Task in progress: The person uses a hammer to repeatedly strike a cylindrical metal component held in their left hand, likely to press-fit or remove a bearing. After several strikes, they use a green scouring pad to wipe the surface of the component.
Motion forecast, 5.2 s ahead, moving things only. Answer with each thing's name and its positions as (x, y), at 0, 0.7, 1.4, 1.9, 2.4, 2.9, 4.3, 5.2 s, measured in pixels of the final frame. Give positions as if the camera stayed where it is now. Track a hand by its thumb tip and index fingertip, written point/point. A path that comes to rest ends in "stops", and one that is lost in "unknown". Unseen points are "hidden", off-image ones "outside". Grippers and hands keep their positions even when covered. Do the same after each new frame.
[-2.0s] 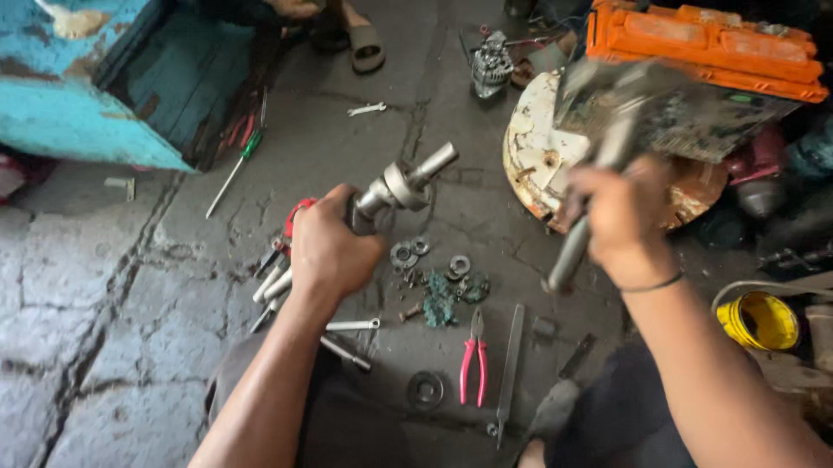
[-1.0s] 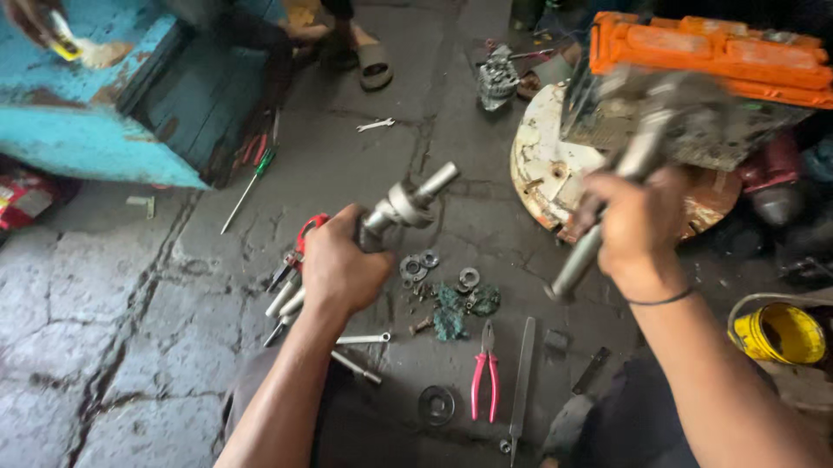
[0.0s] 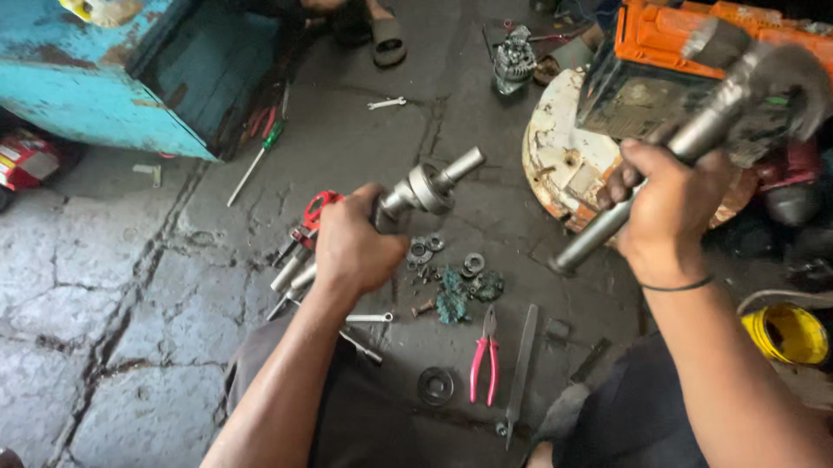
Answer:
steel crankshaft with bearing: (389, 208) (390, 212) (405, 221) (388, 211) (391, 208) (384, 206) (399, 207) (400, 214)
steel claw hammer: (683, 151) (532, 221) (660, 165) (697, 155) (585, 182) (594, 189) (583, 187) (566, 203)
left hand: (398, 234)/(391, 201) (398, 227)/(387, 206) (418, 245)/(412, 206) (406, 233)/(398, 203) (399, 229)/(389, 191) (390, 223)/(378, 200) (407, 233)/(401, 199) (409, 238)/(400, 205)
right hand: (620, 156)/(636, 155) (520, 230)/(522, 210) (613, 174)/(629, 168) (630, 168)/(650, 167) (556, 195)/(554, 185) (558, 203)/(570, 205) (562, 206)/(569, 199) (544, 225)/(545, 216)

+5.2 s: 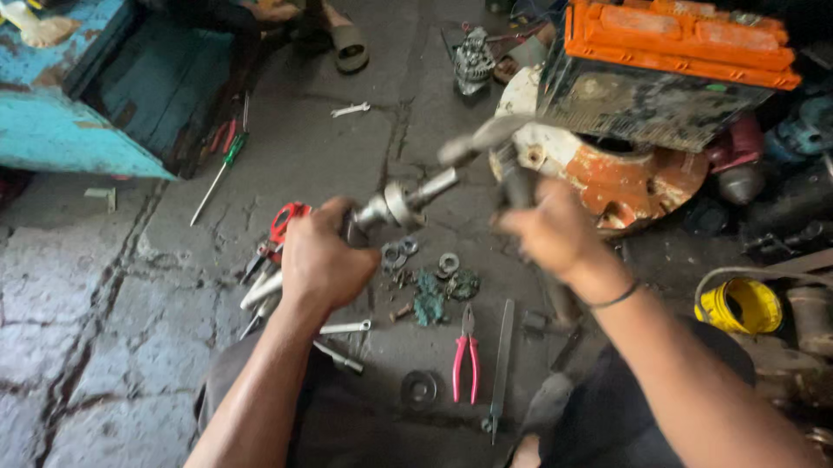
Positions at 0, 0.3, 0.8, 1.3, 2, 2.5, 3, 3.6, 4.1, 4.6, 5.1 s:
steel crankshaft with bearing: (359, 221) (350, 210) (356, 217) (348, 211) (354, 217) (341, 210) (365, 219) (342, 220) (343, 207) (366, 218) (344, 218)
steel claw hammer: (523, 198) (617, 164) (593, 163) (615, 166) (525, 209) (482, 217) (483, 227) (523, 199) (515, 197) (479, 237) (493, 228)
left hand: (370, 245)/(359, 212) (359, 227)/(349, 203) (372, 238)/(360, 203) (360, 232)/(348, 202) (363, 238)/(357, 206) (348, 237)/(340, 208) (371, 247)/(364, 205) (358, 243)/(348, 211) (357, 220)/(341, 199) (386, 242)/(375, 206) (370, 227)/(358, 195)
right hand: (503, 221)/(504, 212) (572, 162)/(587, 154) (556, 149)/(574, 140) (555, 163)/(568, 167) (494, 221)/(505, 213) (470, 242)/(474, 230) (477, 245)/(480, 225) (496, 217)/(506, 208) (491, 223)/(502, 220) (462, 258)/(461, 241) (475, 243)/(484, 236)

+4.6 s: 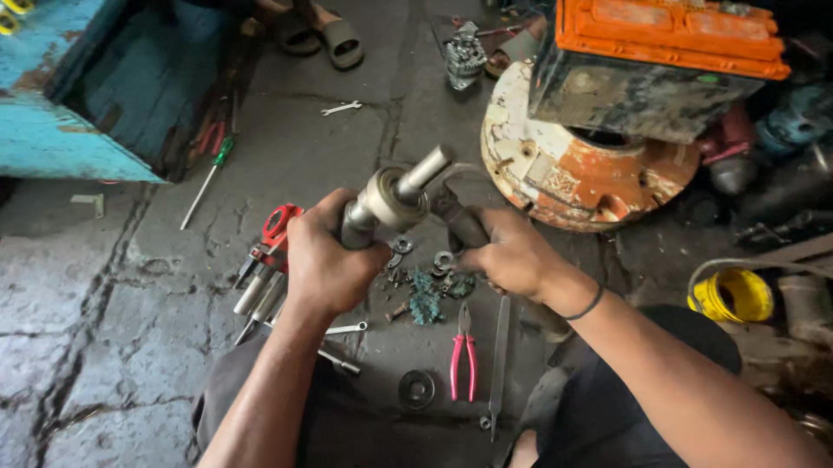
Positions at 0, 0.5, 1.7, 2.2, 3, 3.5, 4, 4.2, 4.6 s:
steel crankshaft with bearing: (358, 221) (335, 221) (356, 227) (349, 233) (367, 232) (345, 221) (359, 227) (348, 217) (348, 217)
steel claw hammer: (474, 237) (488, 228) (517, 193) (533, 187) (498, 215) (486, 232) (506, 208) (588, 153) (523, 198)
left hand: (379, 244)/(367, 208) (363, 229)/(349, 198) (373, 250)/(362, 214) (362, 255)/(351, 215) (374, 256)/(367, 216) (356, 235)/(339, 222) (378, 249)/(371, 213) (366, 243)/(356, 211) (355, 240)/(343, 220)
right hand: (457, 258)/(456, 241) (470, 243)/(478, 236) (492, 207)/(486, 188) (510, 194)/(511, 181) (489, 235)/(485, 233) (480, 254)/(467, 229) (501, 222)/(493, 199) (546, 168)/(555, 156) (495, 223)/(505, 220)

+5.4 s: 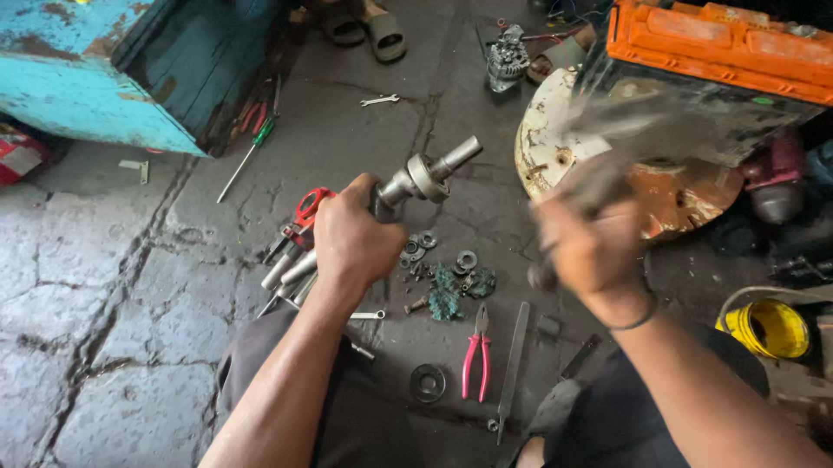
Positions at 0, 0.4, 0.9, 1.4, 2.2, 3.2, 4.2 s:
steel crankshaft with bearing: (387, 198) (389, 210) (392, 200) (372, 194) (357, 191) (359, 205) (376, 181)
steel claw hammer: (592, 189) (650, 158) (669, 156) (634, 173) (596, 180) (622, 173) (614, 169)
left hand: (388, 222)/(382, 197) (387, 234)/(386, 202) (392, 226)/(385, 202) (392, 216)/(379, 185) (375, 211)/(364, 192) (369, 218)/(357, 202) (399, 203)/(370, 183)
right hand: (545, 187)/(561, 207) (601, 159)/(620, 156) (596, 165)/(608, 169) (568, 174)/(580, 175) (561, 183)/(575, 181) (580, 160)/(594, 173) (608, 157)/(602, 156)

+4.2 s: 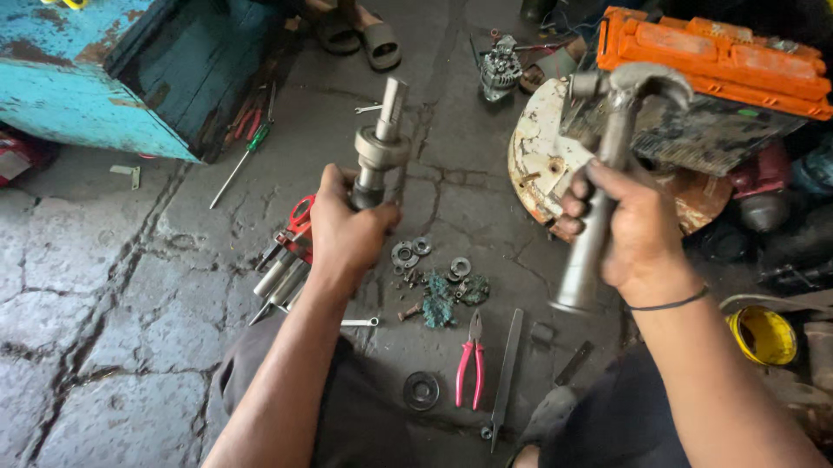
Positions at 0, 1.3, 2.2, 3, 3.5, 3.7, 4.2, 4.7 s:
steel crankshaft with bearing: (368, 190) (393, 231) (385, 225) (378, 220) (383, 212) (381, 211) (378, 221) (362, 226)
steel claw hammer: (603, 179) (547, 205) (522, 219) (567, 184) (604, 192) (581, 170) (590, 179) (611, 187)
left hand: (391, 212)/(362, 191) (384, 174)/(400, 221) (371, 168)/(386, 210) (367, 168)/(378, 209) (373, 161)/(369, 196) (374, 168)/(365, 194) (368, 170)/(366, 192) (355, 165)/(355, 186)
right hand: (596, 168)/(591, 167) (535, 203)/(557, 224) (500, 222)/(519, 213) (523, 198)/(537, 208) (544, 191)/(564, 227) (546, 199)/(555, 212) (555, 196)/(568, 211) (565, 201)/(571, 195)

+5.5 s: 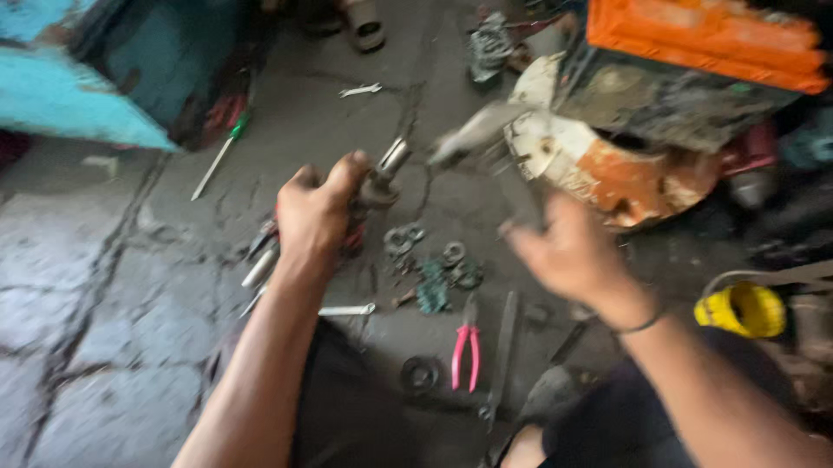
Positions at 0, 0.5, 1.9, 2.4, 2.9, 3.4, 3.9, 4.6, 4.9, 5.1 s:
steel crankshaft with bearing: (361, 212) (358, 211) (359, 214) (368, 193) (431, 219) (371, 191) (371, 206) (345, 201) stops
steel claw hammer: (525, 195) (548, 179) (542, 180) (561, 181) (555, 187) (549, 192) (542, 189) (514, 212) (554, 188) (612, 222)
left hand: (360, 156)/(347, 189) (342, 162)/(344, 188) (348, 161)/(352, 180) (339, 161)/(370, 169) (440, 195)/(450, 206) (381, 173)/(384, 169) (385, 179)/(383, 173) (380, 193)/(357, 183) (373, 199)/(357, 189) (378, 194)/(361, 187)
right hand: (530, 198)/(546, 207) (510, 208)/(532, 222) (507, 207)/(523, 212) (524, 198)/(541, 193) (522, 196)/(532, 196) (517, 202)/(525, 199) (509, 206)/(523, 199) (489, 244)/(506, 246) (516, 215)/(533, 221) (564, 206)/(569, 227)

